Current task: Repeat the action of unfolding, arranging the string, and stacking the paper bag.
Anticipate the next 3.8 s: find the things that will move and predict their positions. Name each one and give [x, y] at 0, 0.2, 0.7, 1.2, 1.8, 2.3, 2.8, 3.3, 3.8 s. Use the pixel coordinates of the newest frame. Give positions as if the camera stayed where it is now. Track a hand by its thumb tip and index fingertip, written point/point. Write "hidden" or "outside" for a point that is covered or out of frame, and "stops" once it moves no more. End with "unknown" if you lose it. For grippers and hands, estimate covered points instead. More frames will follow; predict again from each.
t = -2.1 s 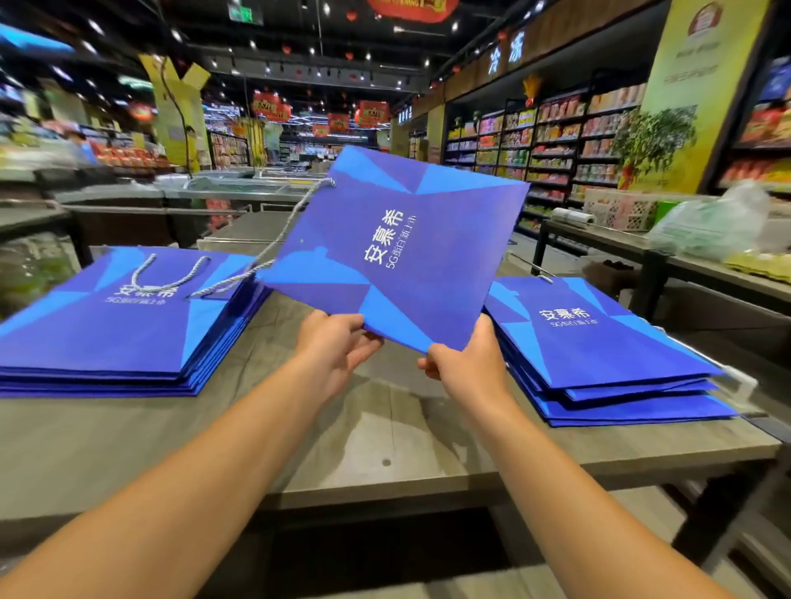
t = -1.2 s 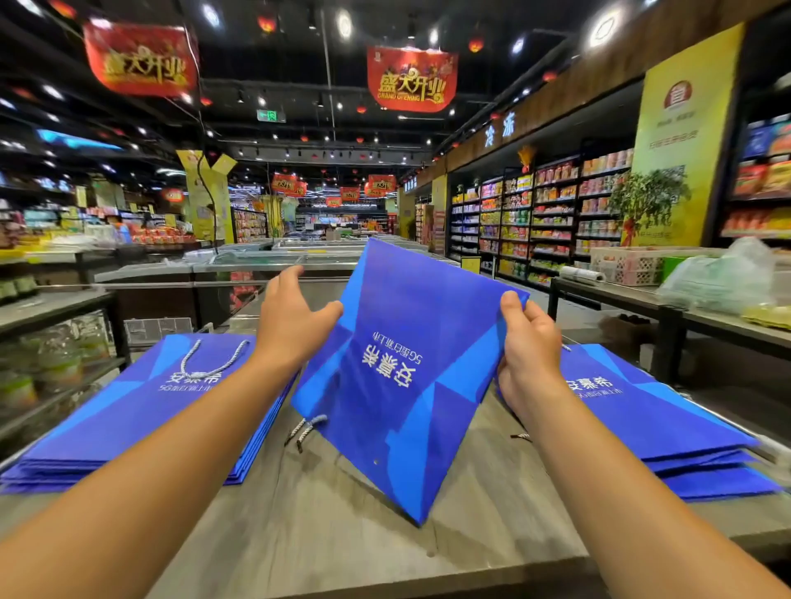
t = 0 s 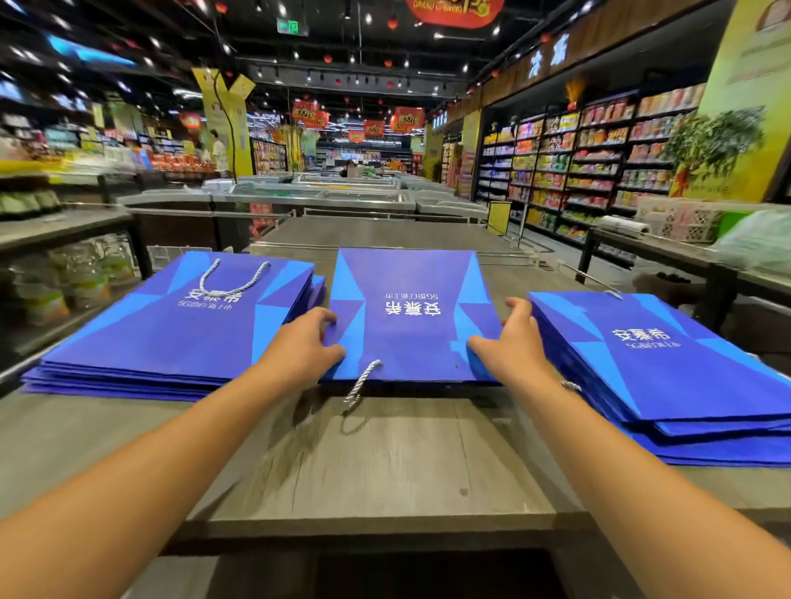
blue paper bag with rope handles: [410, 309] [399, 346] [403, 344] [402, 343] [401, 345] [399, 344] [398, 344] [402, 343] [408, 336]
left hand: [342, 346]/[335, 316] [344, 347]/[345, 329] [363, 335]/[359, 345] [376, 372]/[370, 375] [364, 318]/[362, 319] [378, 335]/[372, 341] [396, 353]/[386, 360] [373, 323]/[371, 336] [377, 366]/[376, 356]
right hand: [475, 336]/[508, 301] [444, 351]/[443, 328] [383, 349]/[386, 363] [395, 341]/[395, 345] [372, 355]/[378, 364] [390, 329]/[394, 339] [395, 318]/[396, 326] [380, 350]/[379, 356] [415, 331]/[415, 337]

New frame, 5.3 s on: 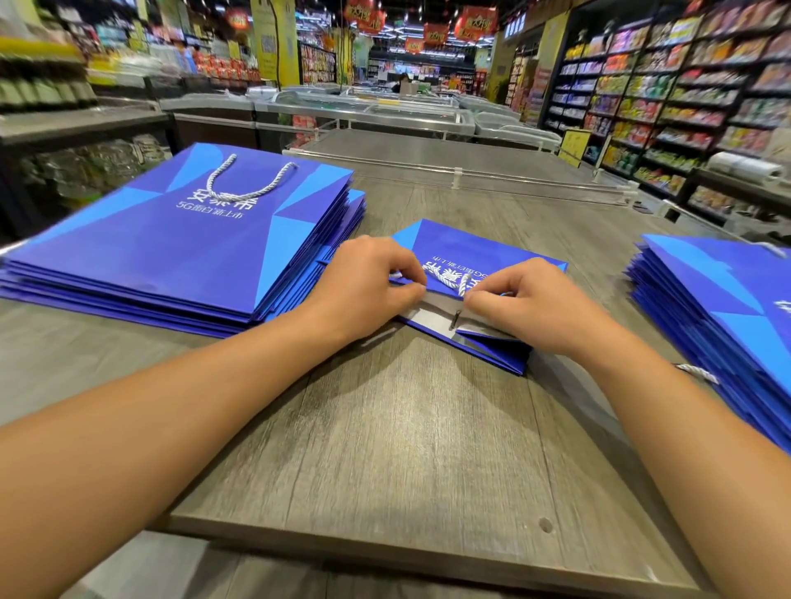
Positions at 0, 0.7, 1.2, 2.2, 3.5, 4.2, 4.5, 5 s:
blue paper bag with rope handles: [457, 274] [451, 276] [466, 273] [508, 334] [461, 276] [483, 247] [525, 182] [493, 117]
left hand: [421, 283]/[423, 285] [458, 307]/[444, 320] [448, 330]/[425, 340] [464, 341]/[430, 312] [430, 304]/[387, 308] [430, 308]/[411, 272] [471, 313]/[459, 239] [423, 251]/[442, 238]
right hand: [466, 298]/[484, 328] [476, 287]/[490, 314] [487, 302]/[516, 324] [476, 287]/[480, 295] [525, 281]/[539, 279] [548, 253]/[542, 257] [533, 227]/[535, 218] [455, 254]/[461, 191]

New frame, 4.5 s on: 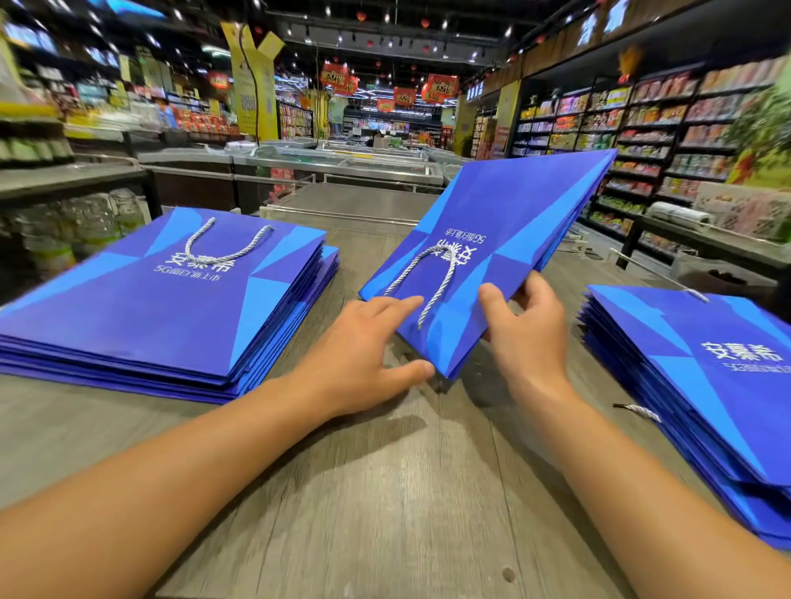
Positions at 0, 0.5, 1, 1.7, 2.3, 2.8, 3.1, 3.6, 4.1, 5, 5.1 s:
blue paper bag with rope handles: [476, 247] [443, 196] [415, 292] [419, 316] [413, 316] [421, 328] [417, 332] [415, 328] [415, 330] [443, 332] [444, 332]
left hand: [434, 367]/[422, 296] [389, 309]/[406, 296] [370, 314]/[383, 302] [377, 350]/[369, 325] [377, 350]/[377, 326] [409, 339]/[405, 350] [392, 299]/[395, 306] [381, 293]/[386, 287] [382, 296]/[386, 291] [398, 375]/[397, 359] [403, 374]/[399, 362]
right hand: [486, 285]/[487, 278] [416, 313]/[420, 257] [464, 316]/[452, 298] [469, 358]/[471, 356] [457, 332]/[452, 336] [461, 302]/[463, 297] [449, 313]/[446, 315] [406, 378]/[386, 371] [398, 370]/[404, 379] [428, 349]/[425, 353] [427, 352]/[424, 360]

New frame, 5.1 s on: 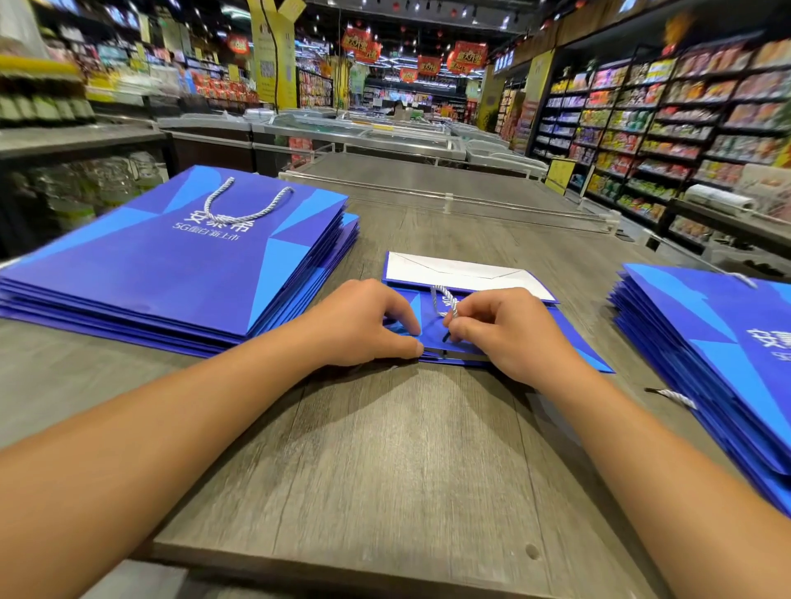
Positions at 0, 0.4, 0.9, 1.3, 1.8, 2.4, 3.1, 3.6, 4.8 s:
blue paper bag with rope handles: [470, 304] [471, 304] [469, 305] [467, 304] [470, 305] [481, 306] [481, 341] [487, 355] [485, 358]
left hand: [425, 345]/[421, 333] [426, 337]/[421, 337] [429, 316]/[414, 333] [419, 306]/[422, 310] [431, 315]/[415, 322] [430, 309]/[413, 324] [447, 367]/[405, 334] [440, 372]/[419, 318] [438, 374]/[423, 321]
right hand: [450, 324]/[447, 332] [447, 321]/[447, 331] [444, 320]/[447, 339] [454, 324]/[434, 323] [445, 308]/[461, 335] [429, 330]/[429, 337] [462, 312]/[462, 322] [518, 253]/[524, 234] [499, 280]/[501, 298]

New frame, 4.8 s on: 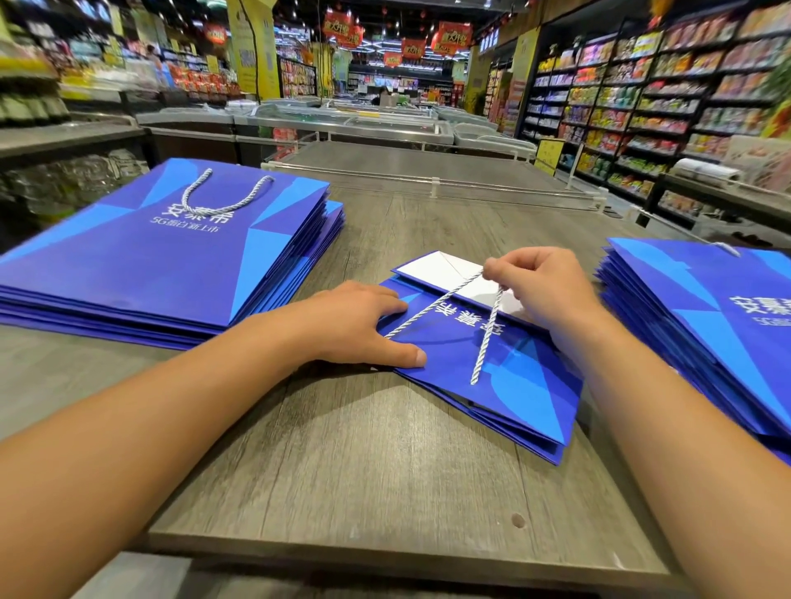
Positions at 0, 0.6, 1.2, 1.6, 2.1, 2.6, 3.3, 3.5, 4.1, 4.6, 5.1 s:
blue paper bag with rope handles: [472, 338] [440, 296] [437, 271] [453, 250] [443, 218] [454, 235] [439, 184] [437, 191] [434, 308] [448, 327] [439, 322]
left hand: [425, 356]/[410, 305] [414, 317]/[363, 324] [414, 290]/[376, 295] [390, 258]/[369, 246] [331, 187]/[327, 216] [361, 246]/[370, 236] [296, 161]/[317, 183] [319, 192]/[326, 168] [360, 300]/[364, 265] [426, 349]/[409, 304] [418, 325]/[394, 291]
right hand: [483, 260]/[486, 278] [499, 300]/[522, 304] [517, 278]/[507, 266] [553, 230]/[541, 237] [552, 221]/[543, 232] [568, 220]/[555, 248] [503, 251]/[507, 237] [520, 231]/[514, 227] [489, 312]/[527, 276] [465, 300]/[464, 303] [451, 317]/[441, 285]

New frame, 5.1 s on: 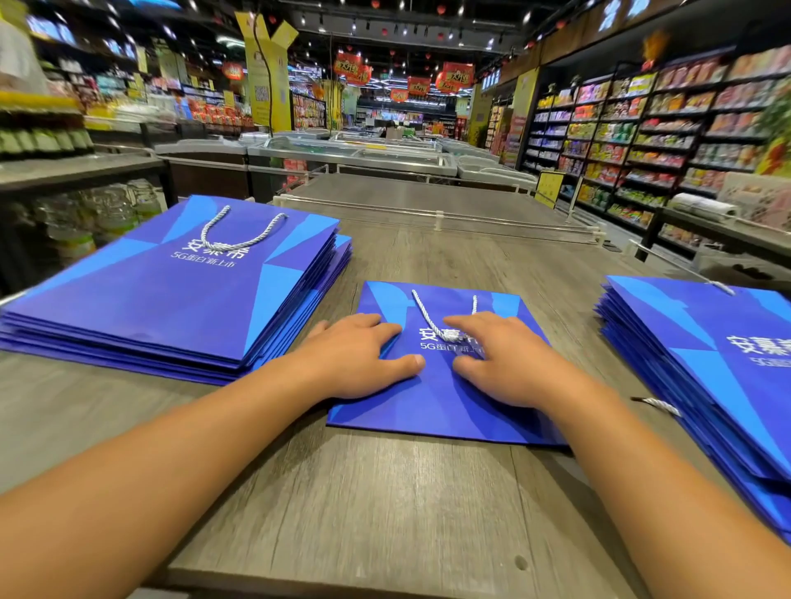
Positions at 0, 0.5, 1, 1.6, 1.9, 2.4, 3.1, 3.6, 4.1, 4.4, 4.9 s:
blue paper bag with rope handles: [442, 356] [435, 351] [442, 351] [447, 351] [460, 309] [458, 256] [249, 262] [242, 272] [215, 261] stops
blue paper bag with rope handles: [735, 361] [735, 361] [735, 361] [735, 361] [735, 361] [735, 361] [735, 361] [735, 361] [735, 361] [735, 361] [673, 375]
left hand: [422, 359]/[399, 324] [429, 369]/[407, 321] [409, 365]/[378, 316] [411, 365]/[385, 313] [404, 338]/[370, 272] [362, 275]/[336, 216] [114, 258]/[102, 236] [136, 277]/[112, 268] [374, 325]/[363, 274] [582, 369]/[552, 309] [570, 352]/[571, 350]
right hand: [454, 352]/[444, 319] [454, 346]/[474, 321] [491, 338]/[515, 336] [519, 334]/[537, 317] [536, 307]/[562, 273] [501, 291]/[579, 236] [253, 271]/[311, 237] [246, 279]/[287, 261] [460, 321]/[487, 276] [727, 376]/[754, 340] [649, 466]/[642, 399]

